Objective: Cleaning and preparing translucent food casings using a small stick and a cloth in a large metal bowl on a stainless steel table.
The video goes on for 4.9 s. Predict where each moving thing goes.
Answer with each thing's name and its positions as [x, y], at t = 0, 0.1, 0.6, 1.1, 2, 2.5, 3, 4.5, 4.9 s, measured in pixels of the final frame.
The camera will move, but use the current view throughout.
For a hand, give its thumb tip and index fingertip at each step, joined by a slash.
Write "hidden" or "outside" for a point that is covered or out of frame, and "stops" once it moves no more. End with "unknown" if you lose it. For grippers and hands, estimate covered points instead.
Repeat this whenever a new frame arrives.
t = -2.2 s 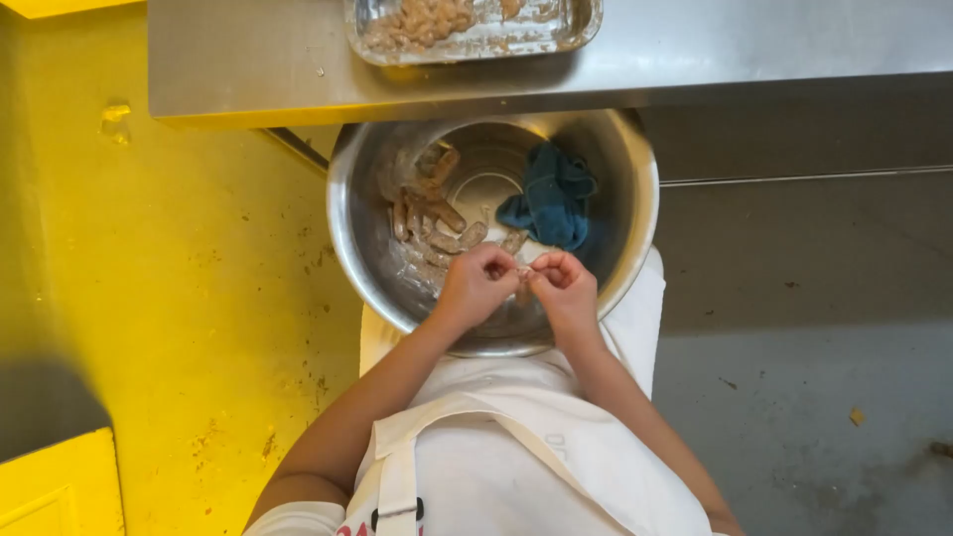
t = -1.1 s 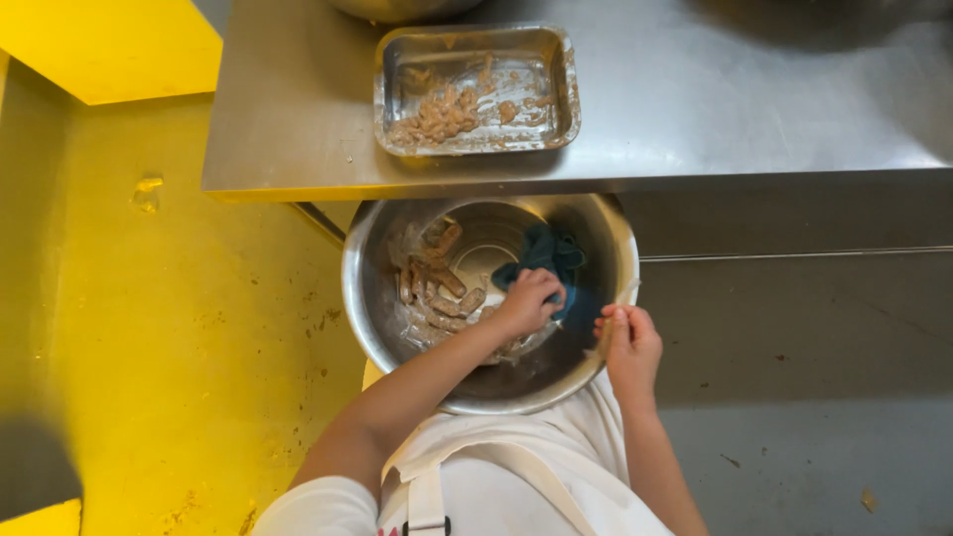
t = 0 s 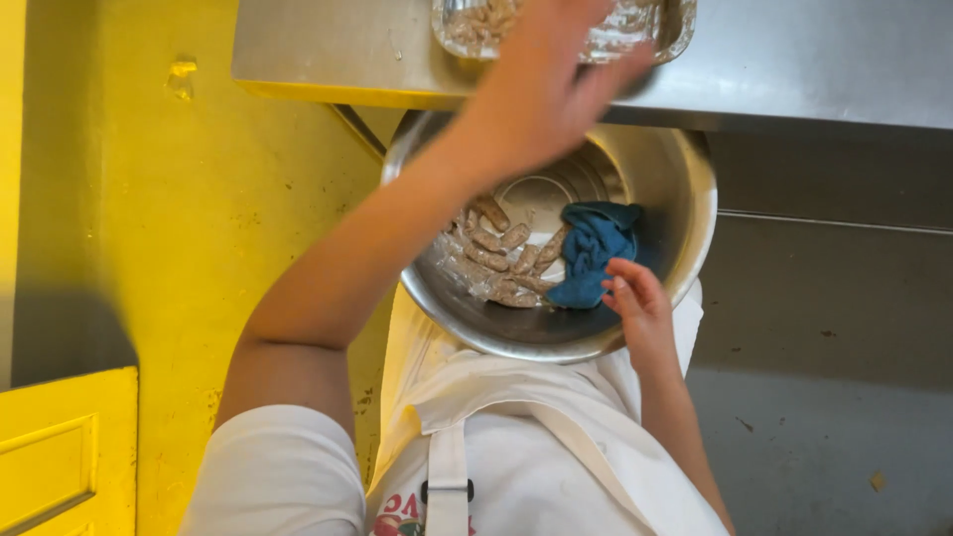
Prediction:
small sausage in translucent casing: hidden hidden hidden [574, 277] [549, 281] [572, 236] [610, 209] [561, 295] [556, 270]
right hand: [619, 282]/[613, 266] [607, 285]/[599, 272] [569, 291]/[570, 266] [591, 246]/[574, 246] [559, 261]/[546, 272] [593, 234]/[585, 233] [600, 205]/[600, 192] [579, 253]/[575, 253] [576, 260]/[574, 253]

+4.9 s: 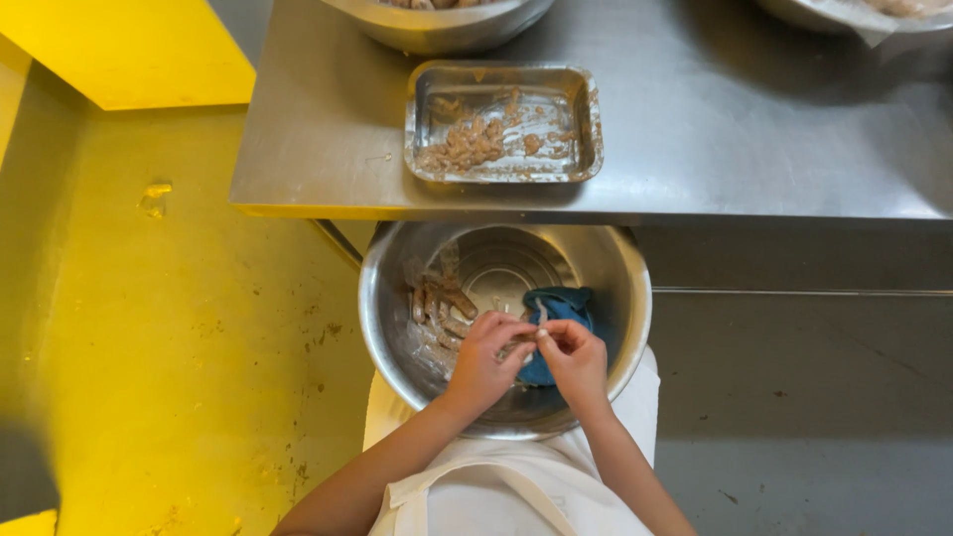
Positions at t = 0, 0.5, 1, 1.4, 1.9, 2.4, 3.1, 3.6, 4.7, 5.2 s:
blue cloth: [557, 313] [557, 313] [557, 313] [564, 323] [576, 320] [579, 321] [545, 314] stops
small sausage in translucent casing: [524, 345] [526, 365] [556, 355] [600, 357] [587, 355] [581, 353] hidden hidden hidden hidden
left hand: [534, 338]/[534, 326] [523, 356]/[522, 348] [561, 351]/[559, 348] [557, 354]/[563, 340] [589, 331]/[586, 313] [583, 312]/[582, 303] [553, 183]/[539, 180] [462, 292]/[457, 285] [518, 336]/[539, 325] [531, 327]/[541, 327]
right hand: [541, 336]/[538, 330] [532, 351]/[538, 341] [559, 357]/[555, 355] [608, 333]/[595, 332] [591, 339]/[588, 349] [582, 351]/[573, 359] [584, 357]/[580, 347] [539, 379]/[530, 373] [553, 322]/[536, 314] [556, 328]/[548, 315]

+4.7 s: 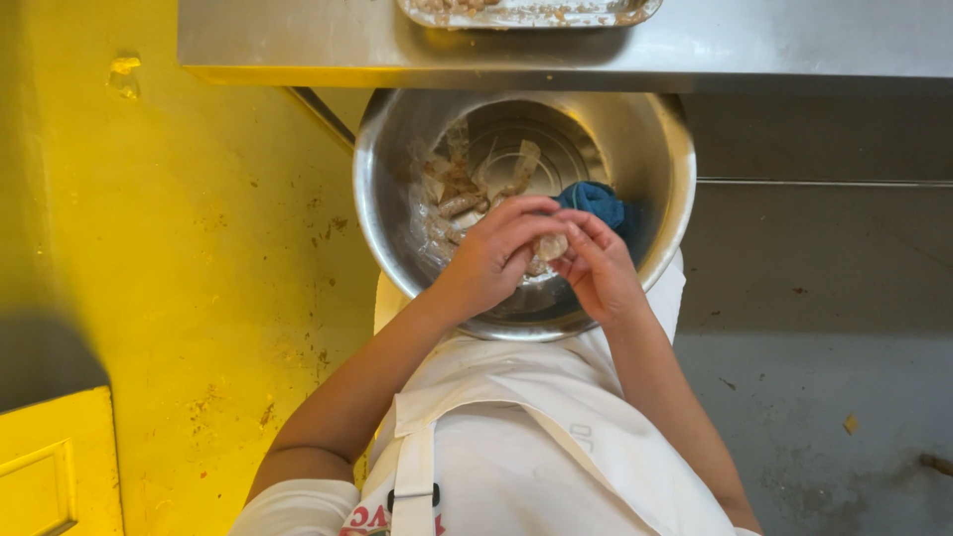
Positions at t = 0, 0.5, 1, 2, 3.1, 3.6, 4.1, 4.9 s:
small sausage in translucent casing: [548, 250] [557, 238] [542, 283] [623, 234] [548, 231] [547, 228] [550, 233] [604, 268]
left hand: [538, 236]/[565, 223] [553, 226]/[566, 226] [517, 151]/[529, 175] [548, 169]/[550, 160] [539, 198]/[548, 210] [555, 206]/[558, 196] [546, 241]/[544, 238] [602, 206]/[606, 188]
right hand: [578, 220]/[558, 211] [580, 227]/[572, 212] [552, 245]/[542, 256] [628, 234]/[614, 241] [539, 223]/[543, 225] [548, 229]/[549, 220] [561, 235]/[565, 222] [616, 238]/[603, 237]

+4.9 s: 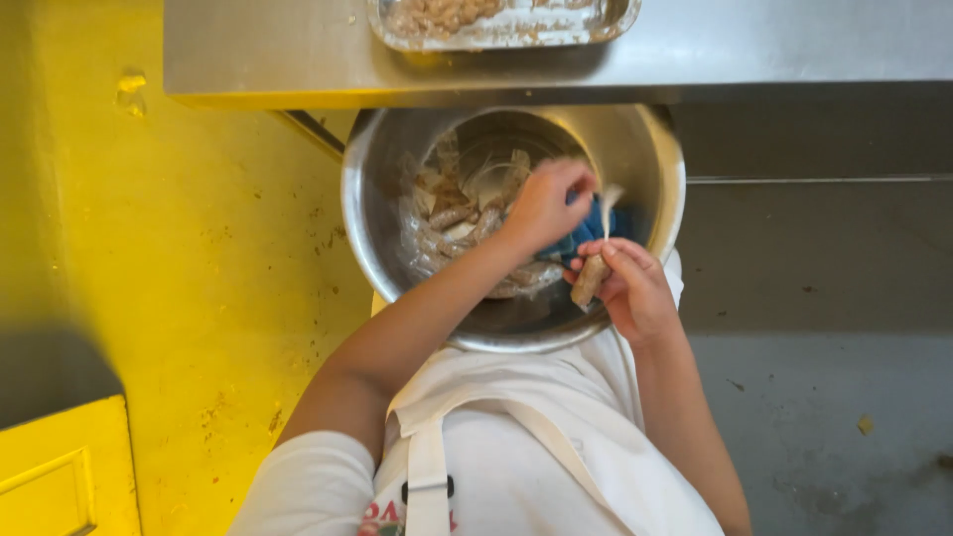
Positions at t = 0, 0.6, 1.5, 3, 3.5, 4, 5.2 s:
blue cloth: [587, 229] [597, 234] [559, 202] stops
small sausage in translucent casing: hidden hidden [480, 205] [531, 235] [587, 245] [524, 212] [536, 241]
left hand: [590, 214]/[593, 195] [616, 207]/[614, 201] [482, 189]/[475, 176] [519, 237]/[512, 226] [426, 96]/[413, 35] [516, 215]/[523, 224] [531, 250]/[534, 245]
right hand: [603, 246]/[590, 246] [611, 253]/[602, 248] [502, 181]/[498, 177] [538, 227]/[536, 237] [595, 236]/[585, 249] [543, 196]/[539, 201] [543, 244]/[541, 237]

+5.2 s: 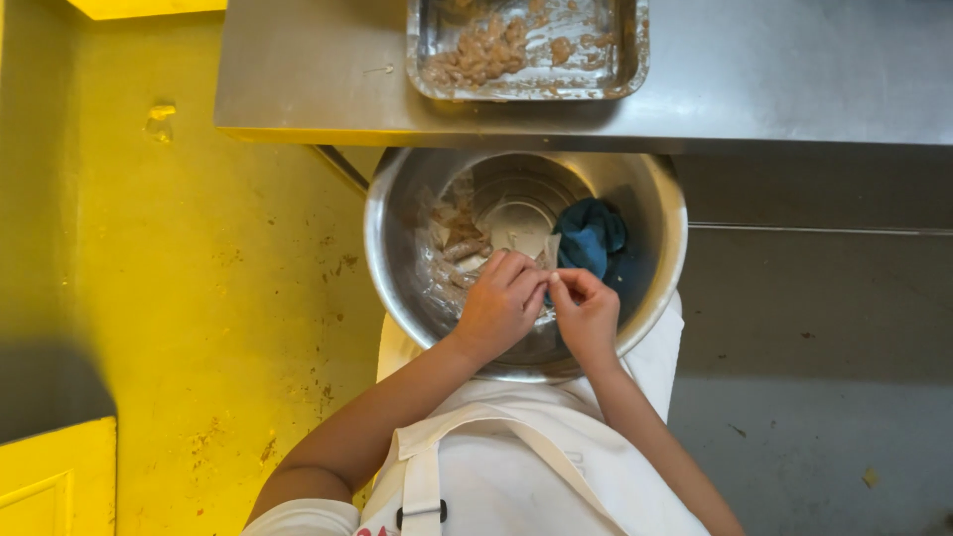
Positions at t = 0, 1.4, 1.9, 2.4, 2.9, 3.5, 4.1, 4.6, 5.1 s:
blue cloth: [588, 235] [608, 272] [605, 253] [543, 218] stops
small sausage in translucent casing: [548, 277] [628, 300] [639, 271] hidden hidden hidden hidden hidden hidden
small sausage in translucent casing: hidden hidden hidden [491, 236] [481, 265] [512, 282] [586, 240] [590, 248] [526, 259]
left hand: [543, 285]/[547, 280] [601, 277]/[606, 251] [623, 238]/[620, 207] [538, 37]/outside [480, 193]/[493, 193] [447, 193]/[448, 171] [543, 221]/[540, 208] [443, 168]/[432, 105] [515, 223]/[522, 240]
right hand: [554, 280]/[552, 273] [632, 280]/[620, 280] [636, 265]/[625, 259] [488, 234]/[500, 242] [488, 216]/[479, 218] [507, 258]/[499, 265] [590, 247]/[576, 257] [586, 247]/[579, 249] [543, 229]/[538, 231]

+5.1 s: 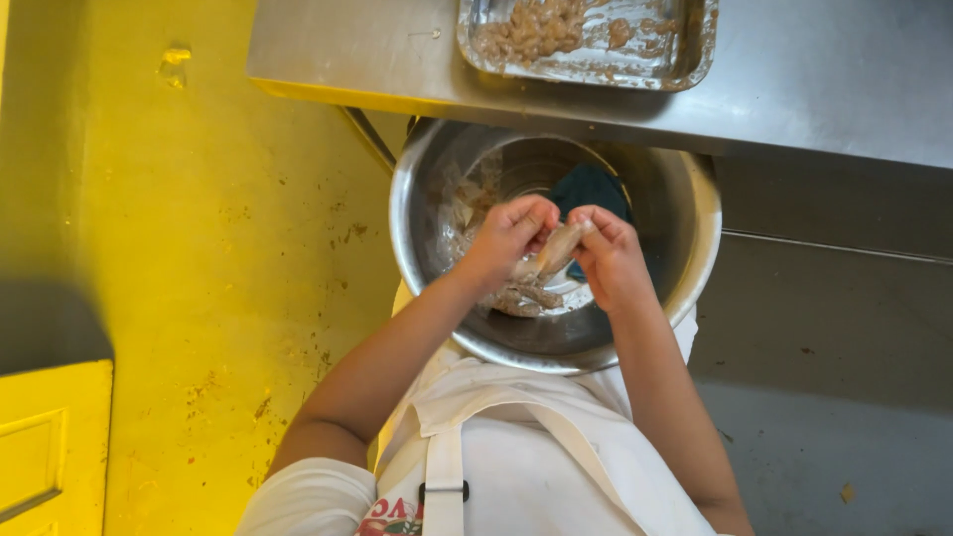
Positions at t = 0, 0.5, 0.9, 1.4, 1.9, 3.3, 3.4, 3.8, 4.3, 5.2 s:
blue cloth: [590, 198] [590, 198] [590, 198] [590, 198] [662, 260] [550, 204] stops
small sausage in translucent casing: [558, 247] [554, 260] [557, 279] [607, 285] [667, 286] hidden hidden hidden hidden hidden
small sausage in translucent casing: hidden hidden hidden hidden hidden [507, 218] [514, 235] [560, 241] [554, 238] [552, 239]
left hand: [552, 209]/[556, 227] [549, 257]/[554, 252] [559, 271]/[559, 264] [615, 255]/[615, 249] [645, 261]/[642, 240] [494, 231]/[487, 233] [509, 191]/[515, 187] [569, 219]/[583, 215] [559, 217]/[564, 247] [455, 143]/[467, 135]
right hand: [578, 218]/[573, 220] [559, 258]/[554, 255] [571, 270]/[577, 261] [607, 271]/[602, 272] [676, 273]/[662, 272] [513, 212]/[510, 193] [521, 224]/[517, 203] [551, 240]/[534, 220] [545, 257]/[527, 255] [584, 218]/[571, 213]

